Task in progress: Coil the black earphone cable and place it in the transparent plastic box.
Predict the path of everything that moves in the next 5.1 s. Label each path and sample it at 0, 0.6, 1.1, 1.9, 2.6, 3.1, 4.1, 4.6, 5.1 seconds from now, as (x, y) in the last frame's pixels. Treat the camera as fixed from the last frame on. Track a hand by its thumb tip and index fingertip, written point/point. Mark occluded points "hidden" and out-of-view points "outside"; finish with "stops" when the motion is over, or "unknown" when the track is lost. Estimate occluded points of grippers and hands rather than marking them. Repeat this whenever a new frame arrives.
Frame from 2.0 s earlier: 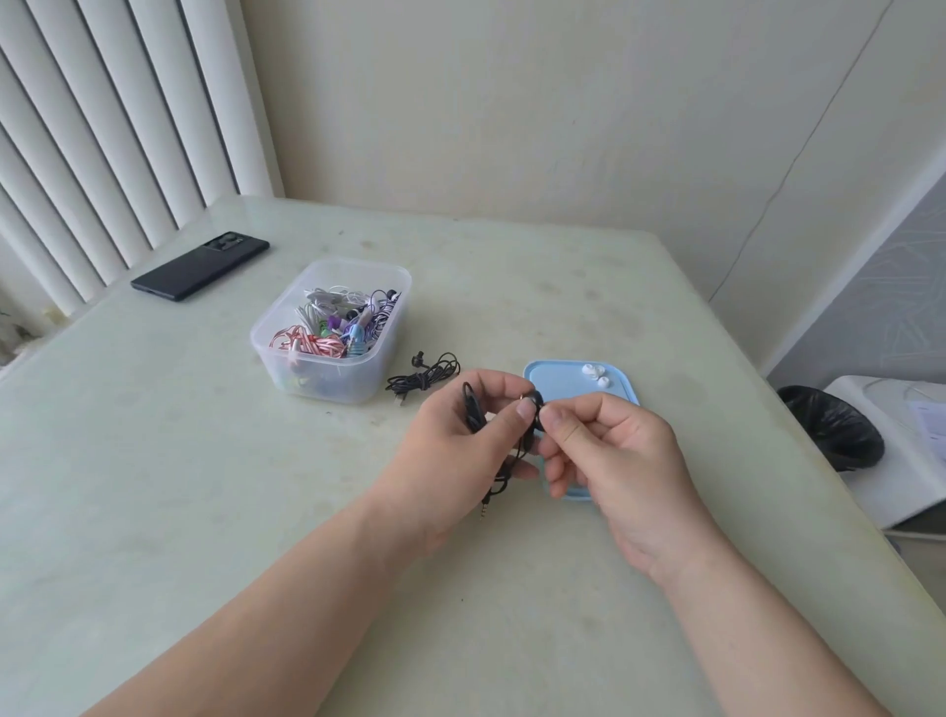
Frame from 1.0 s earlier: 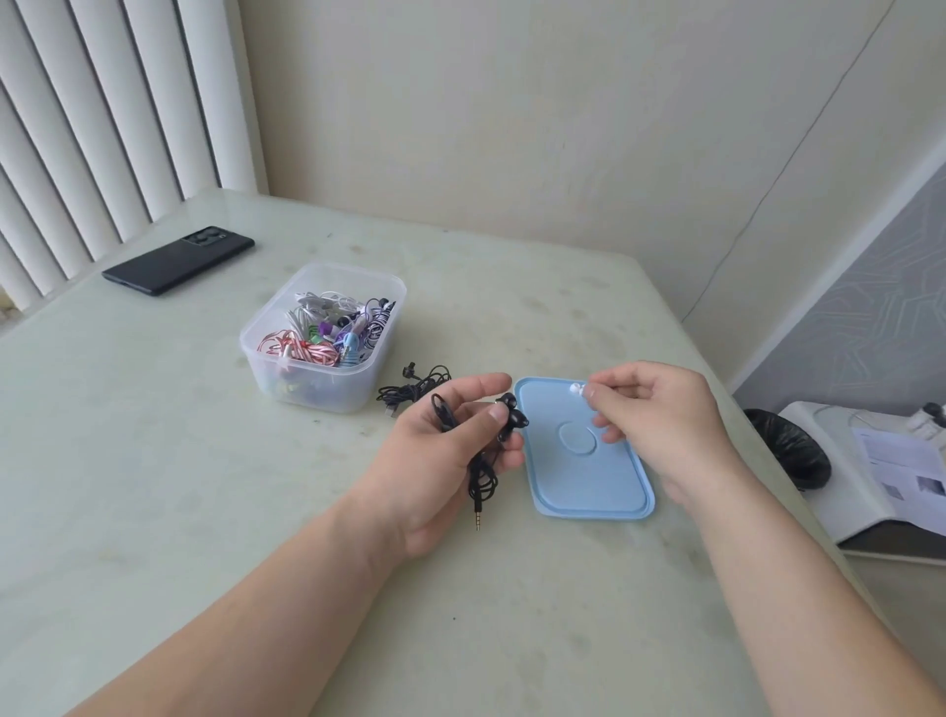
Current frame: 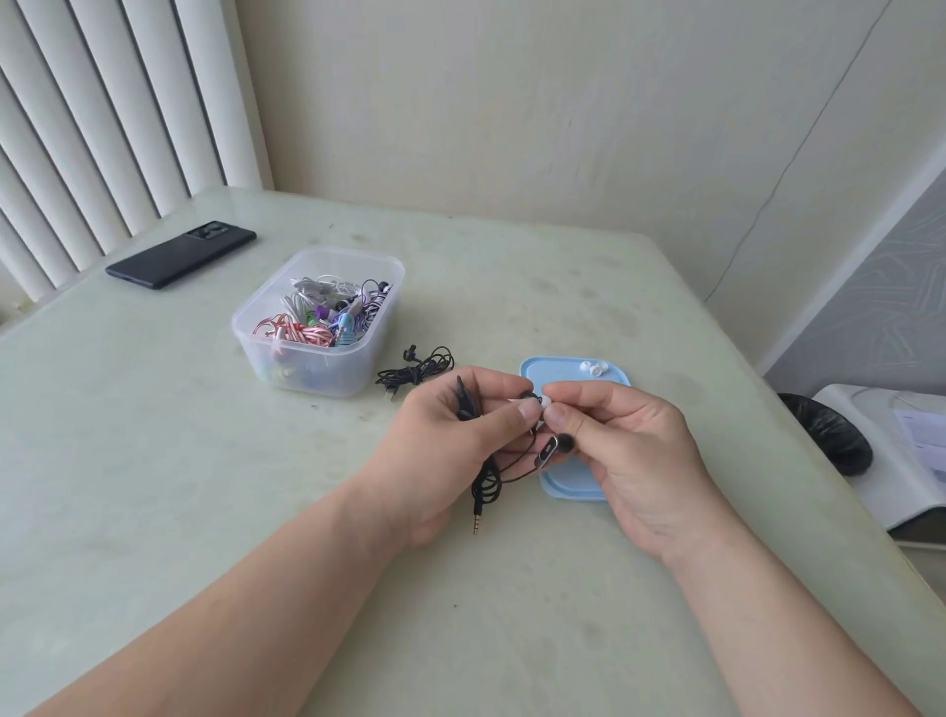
black earphones with jack plug: (486, 461) (485, 466) (485, 470) (487, 470) (489, 459) (499, 478) (490, 460) (474, 452) (477, 453)
white silicone ear tip: (544, 401) (539, 406) (539, 409) (540, 401) (513, 380) hidden hidden hidden hidden
white silicone ear tip: hidden hidden hidden hidden hidden hidden hidden (596, 387) (575, 381)
left hand: (530, 412)/(528, 401) (521, 410)/(540, 408) (523, 416)/(534, 410) (518, 413)/(530, 403) (509, 391)/(517, 375) (536, 419)/(555, 429) (528, 411)/(523, 400) (505, 394)/(508, 392) (506, 396)/(508, 394)
right hand: (553, 417)/(546, 395) (558, 417)/(539, 400) (548, 412)/(537, 401) (554, 406)/(541, 404) (520, 555)/(530, 527) (558, 427)/(561, 433) (572, 401)/(561, 411) (605, 379)/(602, 371) (597, 380)/(604, 403)

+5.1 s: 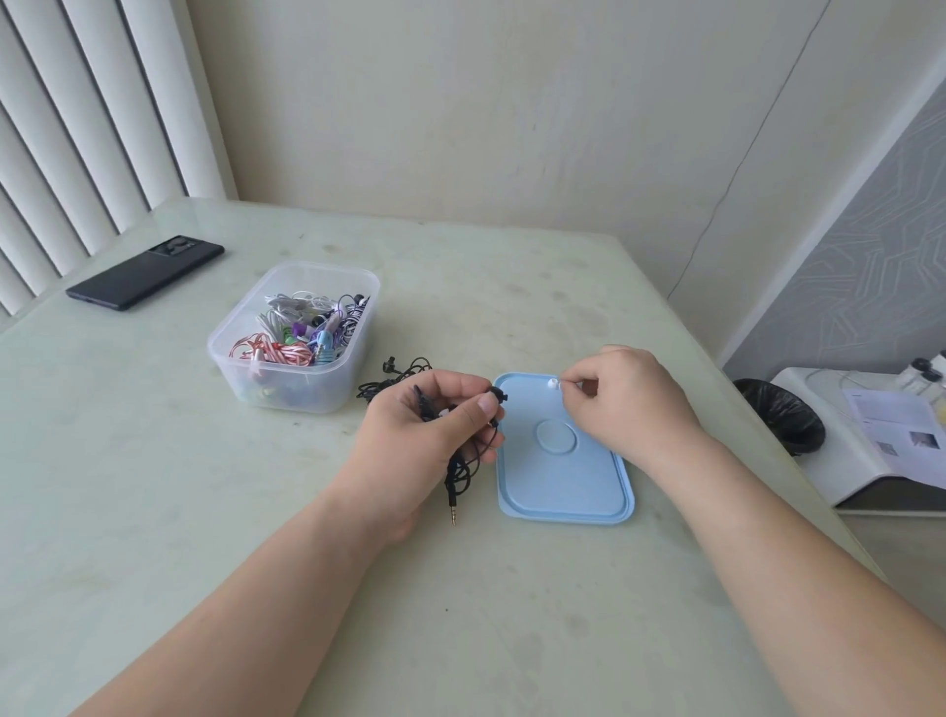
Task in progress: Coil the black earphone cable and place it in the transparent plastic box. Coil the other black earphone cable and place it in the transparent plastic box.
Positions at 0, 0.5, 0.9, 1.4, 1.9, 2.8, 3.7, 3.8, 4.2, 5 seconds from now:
black earphones with jack plug: (460, 461) (460, 464) (464, 466) (464, 466) (463, 466) (463, 468) (452, 430) (452, 427) (454, 380) (322, 290)
white silicone ear tip: (549, 386) (524, 382) (515, 402) (514, 403) (512, 403) (510, 397) (451, 369) (441, 358) hidden hidden
left hand: (485, 405)/(487, 403) (486, 406)/(488, 394) (491, 410)/(502, 401) (494, 411)/(504, 402) (492, 409)/(499, 402) (490, 409)/(498, 403) (454, 381)/(460, 361) (445, 370)/(447, 347) (458, 352)/(445, 340) (336, 311)/(315, 278)
right hand: (570, 383)/(577, 405) (526, 396)/(529, 388) (518, 412)/(521, 402) (518, 414)/(519, 406) (517, 407)/(519, 404) (513, 404)/(510, 409) (461, 460)/(495, 391) (443, 469)/(478, 380) (462, 397)/(459, 385) (403, 299)/(396, 302)

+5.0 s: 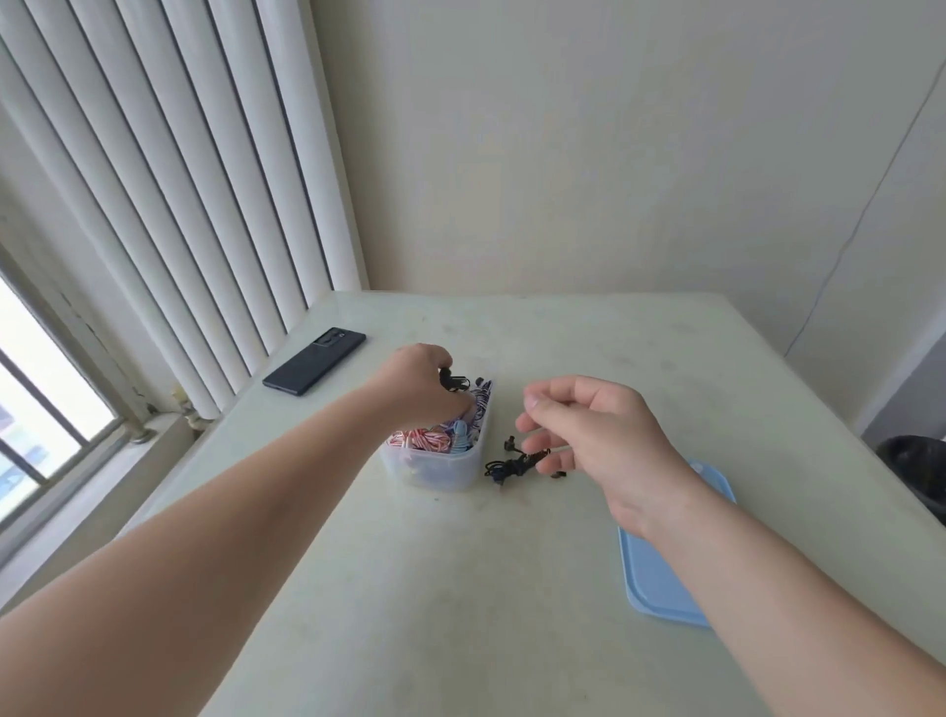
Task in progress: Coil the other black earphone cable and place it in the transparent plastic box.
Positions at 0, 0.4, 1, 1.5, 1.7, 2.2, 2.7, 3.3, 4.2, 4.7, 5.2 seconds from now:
black earphones with jack plug: (454, 381) (444, 390) (429, 403) stops
black earphones with metallic buds: (514, 464) (514, 464) (548, 470) (558, 518) (558, 536) (561, 552) (545, 558) (562, 576) (561, 565) stops
white silicone ear tip: hidden hidden (670, 466) (670, 466) (670, 466) (674, 466) (627, 469) (612, 490) stops
left hand: (466, 400)/(446, 369) (472, 408)/(466, 415) (512, 465)/(522, 460) (568, 486)/(582, 476) (559, 506)/(569, 487) (599, 521)/(604, 500) (584, 497)/(607, 490) (618, 535)/(608, 515) (584, 490)/(593, 492) stops
right hand: (532, 400)/(525, 403) (555, 407)/(545, 407) (705, 417)/(685, 411) (702, 468)/(698, 475) (705, 452)/(694, 453) (715, 467)/(722, 484) (636, 478)/(642, 470) (618, 500)/(617, 485) (618, 503)/(615, 485) (614, 505)/(615, 494) (609, 507)/(609, 501)

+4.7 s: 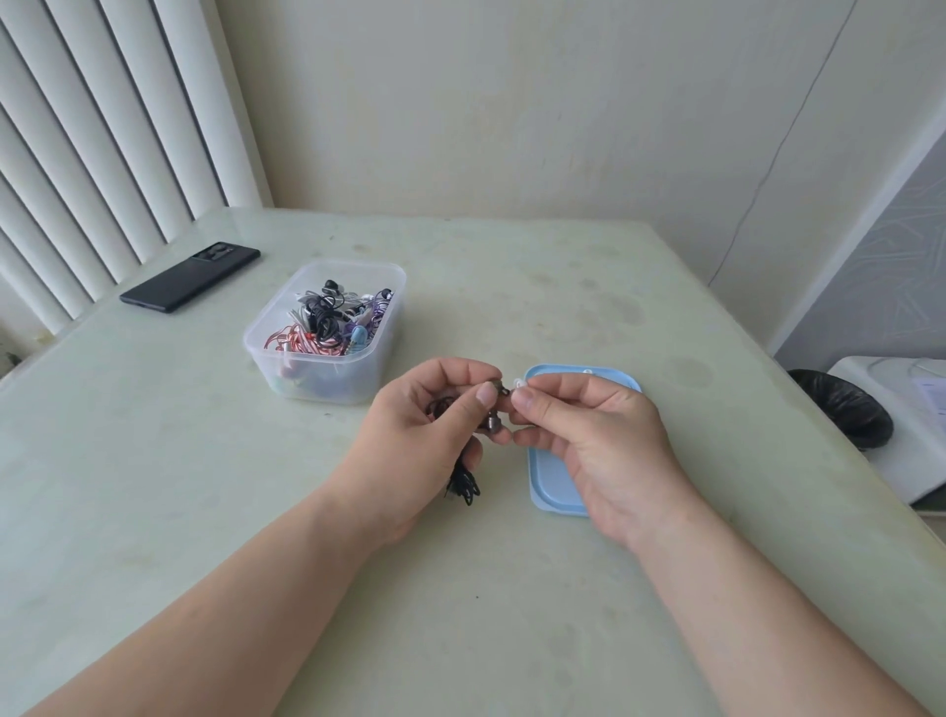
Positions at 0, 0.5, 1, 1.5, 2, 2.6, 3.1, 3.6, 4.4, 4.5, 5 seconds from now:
black earphones with metallic buds: (463, 469) (460, 469) (465, 475) (465, 476) (465, 477) (458, 472) (458, 477) (459, 471) (478, 469) (476, 470) (494, 455)
white silicone ear tip: (519, 384) (515, 388) (517, 384) (510, 387) (513, 385) (498, 381) (511, 389) (500, 383) (503, 388) (500, 387) hidden
right hand: (519, 401)/(522, 392) (513, 403)/(514, 398) (515, 399)/(512, 401) (512, 405)/(514, 402) (516, 400)/(520, 393) (508, 395)/(502, 385) (521, 394)/(508, 394) (476, 443)/(481, 425) (491, 441)/(511, 418) (491, 438)/(509, 414) (507, 404)/(507, 402)

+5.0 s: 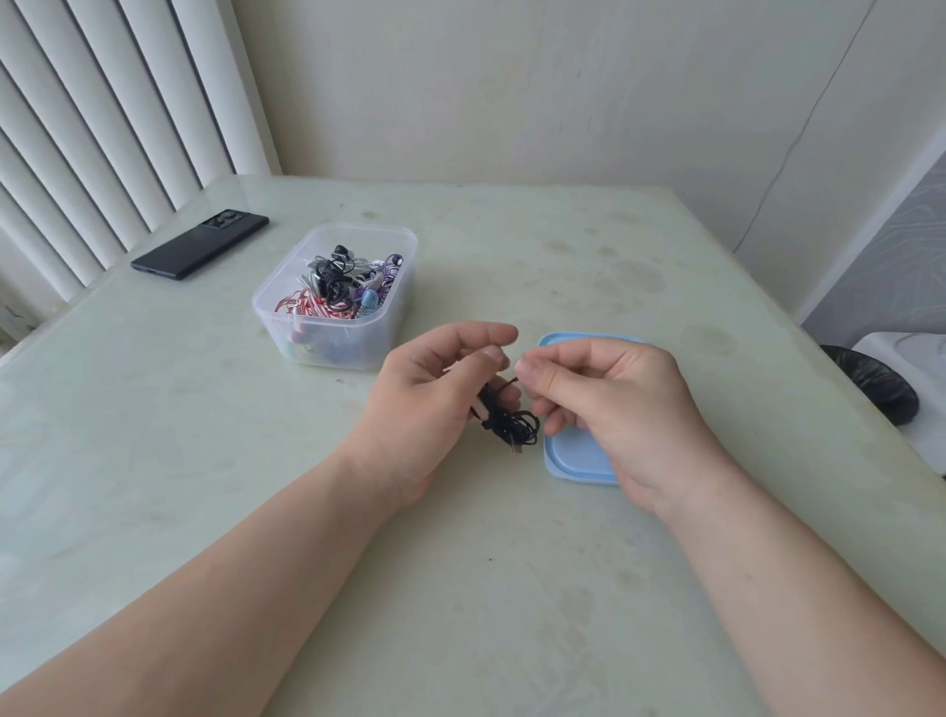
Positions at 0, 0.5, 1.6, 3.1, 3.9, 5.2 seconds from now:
left hand: (495, 354)/(513, 340) (524, 379)/(524, 379) (509, 361)/(514, 360) (517, 368)/(526, 377) (514, 366)/(522, 367) (518, 358)/(521, 359)
right hand: (523, 368)/(523, 366) (563, 328)/(557, 353) (541, 367)/(534, 347) (545, 367)/(534, 360) (548, 369)/(540, 360) (540, 356)/(529, 355)

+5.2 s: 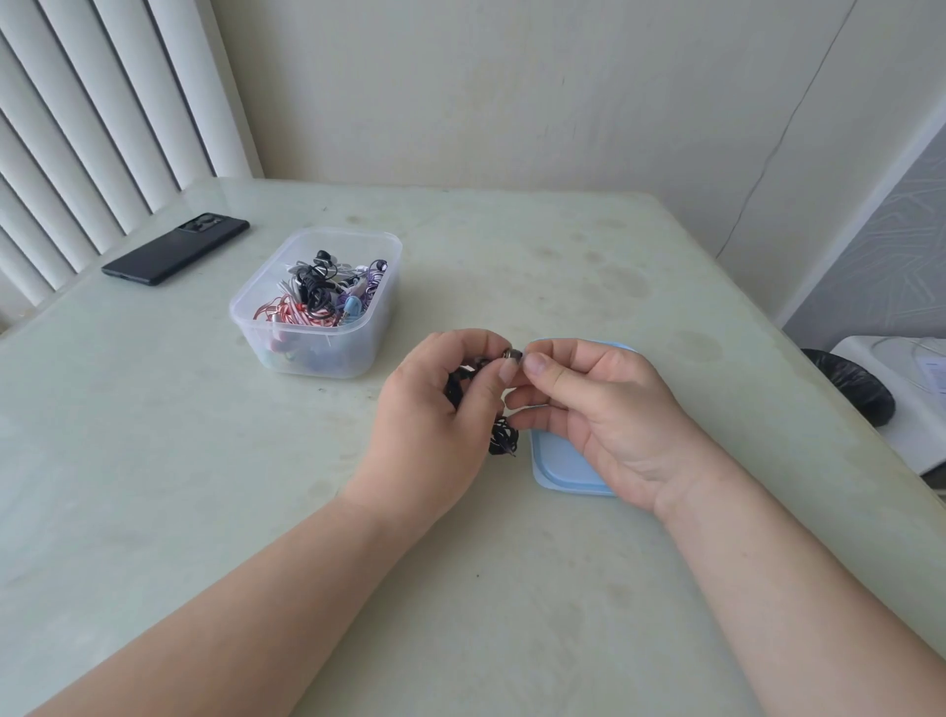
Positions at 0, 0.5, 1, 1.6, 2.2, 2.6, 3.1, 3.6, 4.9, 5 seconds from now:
black earphones with metallic buds: (501, 430) (499, 430) (497, 435) (500, 441) (499, 438) (502, 427) (494, 424) (499, 427) (494, 370) (467, 343)
white silicone ear tip: (523, 356) (515, 350) (519, 351) (517, 355) (510, 349) (517, 350) (504, 348) (511, 350) (505, 336) hidden
left hand: (505, 366)/(508, 366) (492, 360)/(507, 366) (495, 357)/(512, 373) (497, 354)/(515, 393) (493, 346)/(517, 382) (503, 361)/(511, 357) (488, 353)/(504, 354) (491, 357)/(516, 354) (485, 345)/(495, 341) (456, 322)/(466, 318)
right hand: (527, 364)/(515, 362) (529, 367)/(519, 360) (518, 367)/(528, 361) (518, 367)/(527, 364) (514, 361)/(519, 360) (524, 368)/(521, 354) (515, 385)/(503, 341) (526, 364)/(517, 348) (492, 349)/(511, 331) (473, 340)/(485, 310)

